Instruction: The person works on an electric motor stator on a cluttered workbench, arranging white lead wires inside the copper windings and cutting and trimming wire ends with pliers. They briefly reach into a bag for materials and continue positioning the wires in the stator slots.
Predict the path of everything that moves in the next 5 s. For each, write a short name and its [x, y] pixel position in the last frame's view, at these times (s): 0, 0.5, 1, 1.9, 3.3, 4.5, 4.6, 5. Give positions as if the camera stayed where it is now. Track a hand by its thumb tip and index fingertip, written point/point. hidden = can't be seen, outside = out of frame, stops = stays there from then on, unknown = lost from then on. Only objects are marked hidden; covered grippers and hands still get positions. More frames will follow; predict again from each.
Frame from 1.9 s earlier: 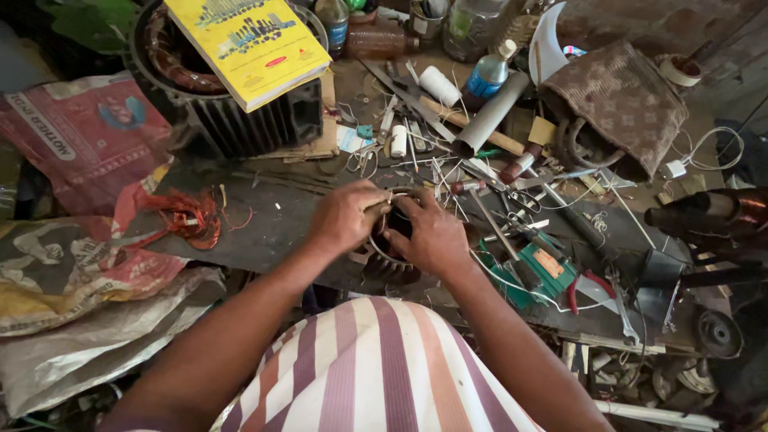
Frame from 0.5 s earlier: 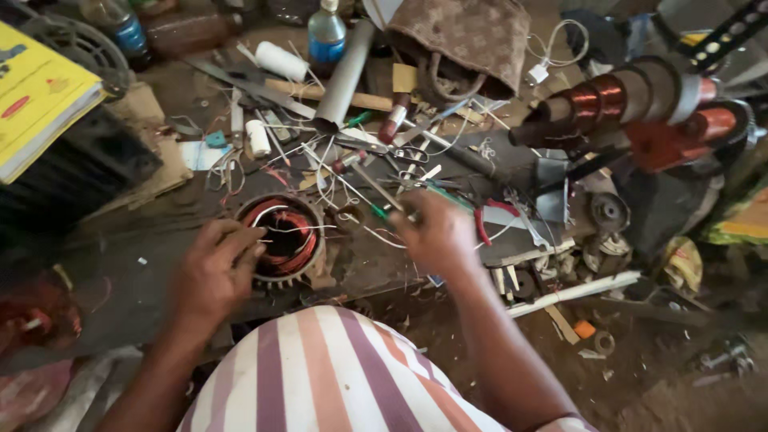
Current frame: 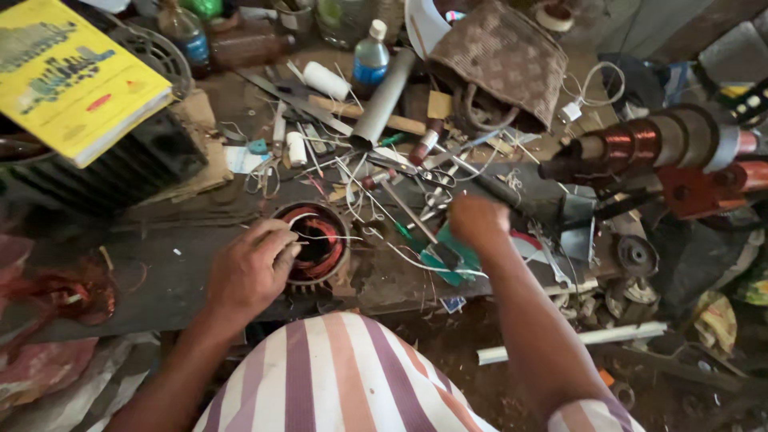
green-handled wire stripper pliers: [456, 199] [479, 176] [467, 222] [379, 270] [368, 260] [371, 266] [377, 274] [408, 296]
left hand: [297, 248]/[294, 233] [386, 228]/[367, 172] [393, 261]/[392, 237] [300, 252]/[302, 247] [304, 252]/[310, 246] [304, 252]/[307, 248] [303, 253]/[306, 248] [293, 239]/[296, 234]
right hand: [457, 214]/[463, 205] [473, 246]/[466, 260] [456, 298]/[428, 299] [424, 311]/[407, 254] [420, 291]/[400, 246] [417, 297]/[398, 252] [420, 310]/[407, 262] [463, 306]/[441, 298]

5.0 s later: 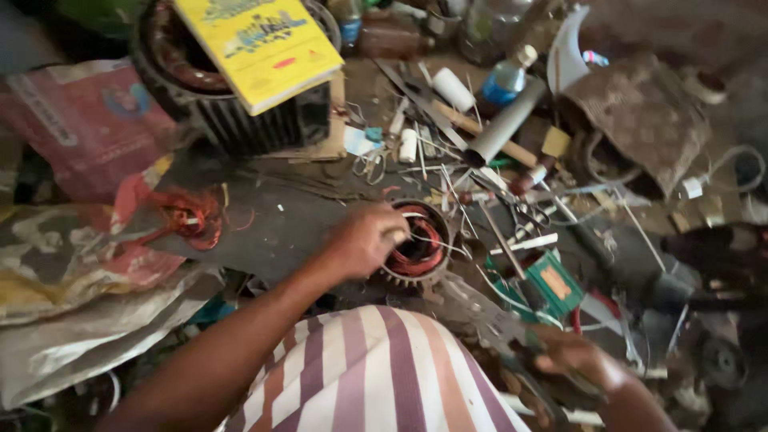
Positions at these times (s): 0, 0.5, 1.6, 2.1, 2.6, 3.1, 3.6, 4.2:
green-handled wire stripper pliers: [494, 326] [554, 232] [544, 223] [515, 219] stops
short copper wire offcut: [402, 233] [412, 213] [255, 218] [230, 191] [231, 186] [254, 202] [305, 235] [324, 258]
left hand: [404, 237]/[408, 233] [415, 245]/[411, 239] [267, 230]/[260, 230] [227, 193]/[222, 196] [230, 205]/[218, 199] [223, 214]/[222, 204] [277, 262]/[284, 245] [297, 285]/[299, 285]
right hand: [547, 356]/[517, 338] [569, 271]/[578, 232] [570, 233]/[575, 209] [580, 318]/[590, 296] [538, 285]/[546, 255] [381, 250]/[373, 223] [305, 237]/[306, 230] [329, 286]/[321, 265]

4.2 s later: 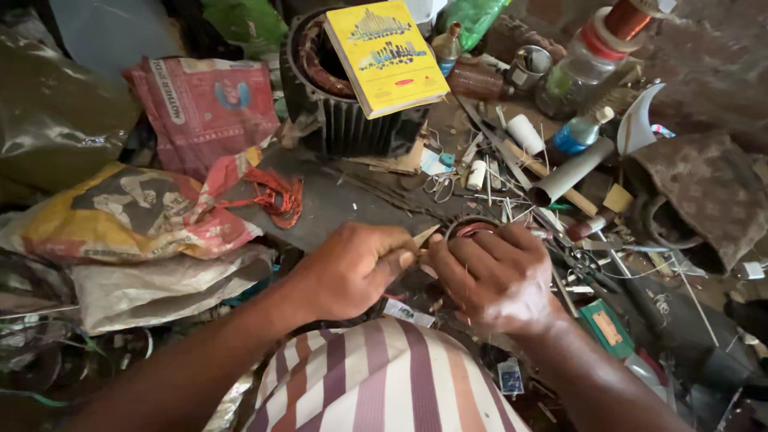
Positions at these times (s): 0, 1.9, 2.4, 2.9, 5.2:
short copper wire offcut: [422, 246] [388, 191] [364, 209] stops
left hand: [410, 258]/[408, 260] [384, 207]/[373, 182] [312, 270]/[300, 255] [284, 348]/[270, 341] [221, 321]/[217, 326]

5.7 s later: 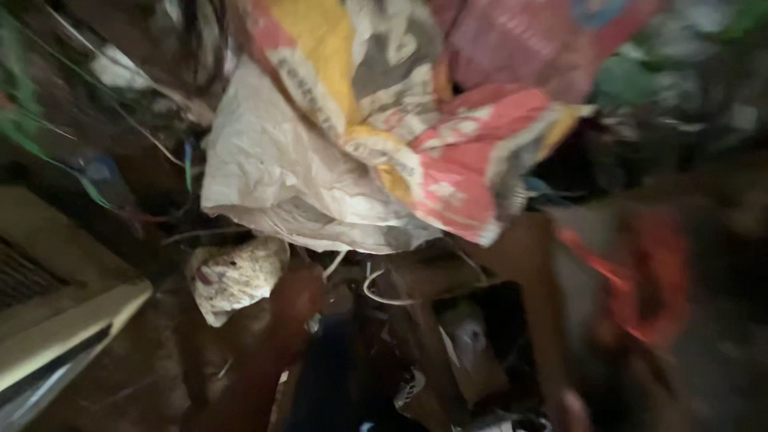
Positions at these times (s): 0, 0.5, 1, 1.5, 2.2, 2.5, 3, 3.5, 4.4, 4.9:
long white insulation sleeve: [335, 264] hidden hidden outside outside outside outside outside outside outside
left hand: [323, 283]/[318, 282] outside unknown

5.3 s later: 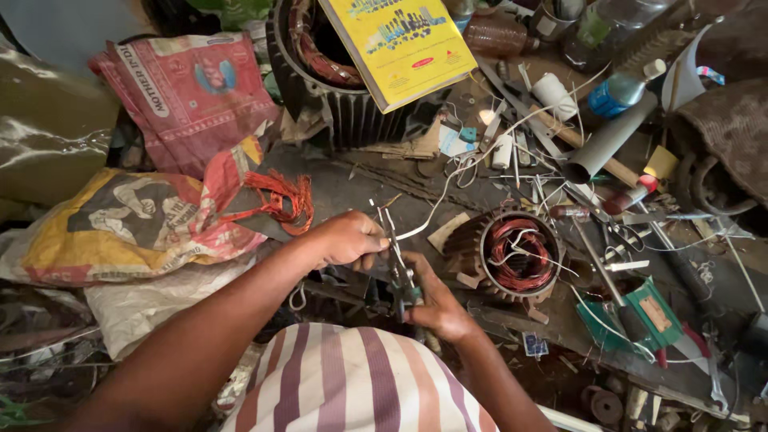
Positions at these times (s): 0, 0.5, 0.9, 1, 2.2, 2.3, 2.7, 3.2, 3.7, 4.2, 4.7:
green-handled wire stripper pliers: [400, 270] [400, 268] [398, 265] [397, 265] [392, 222] stops
long white insulation sleeve: [462, 169] [461, 169] [457, 163] [457, 162] [481, 154] stops
short white sleeve piece: hidden hidden hidden hidden [383, 262] [404, 273] [506, 296] [526, 301] stops
left hand: [386, 243]/[382, 257] [384, 243]/[385, 256] [386, 242]/[379, 251] [386, 241]/[381, 249] [370, 257]/[374, 253] [391, 267]/[394, 262] [492, 310]/[506, 296] [527, 310]/[531, 302] [533, 307]/[531, 299] [531, 302]/[527, 294] [534, 306]/[532, 306]
right hand: [409, 317]/[397, 259] [406, 317]/[396, 256] [404, 311]/[395, 255] [402, 310]/[396, 254] [389, 278]/[401, 258] [404, 283]/[415, 272] [518, 315]/[522, 303] [534, 316]/[535, 309] [533, 313]/[530, 304] [527, 310]/[534, 300] [525, 312]/[534, 301]

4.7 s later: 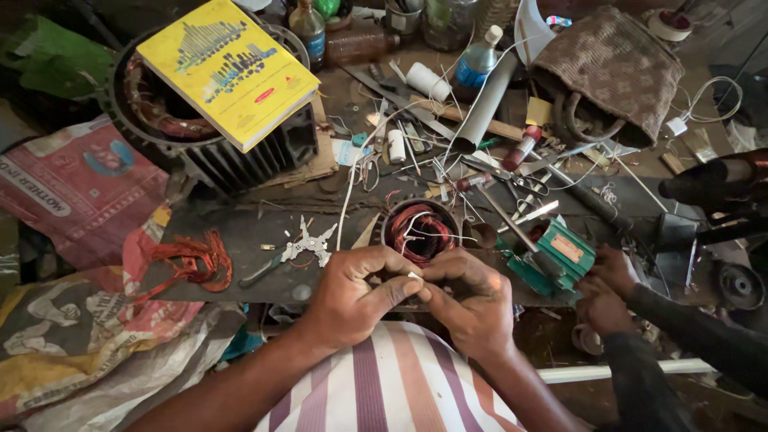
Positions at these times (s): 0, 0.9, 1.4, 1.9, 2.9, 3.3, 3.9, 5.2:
left hand: [416, 283]/[418, 283] [414, 283]/[409, 288] [405, 272]/[404, 276] [404, 282]/[407, 269] [409, 289]/[414, 285] [409, 282]/[413, 277] stops

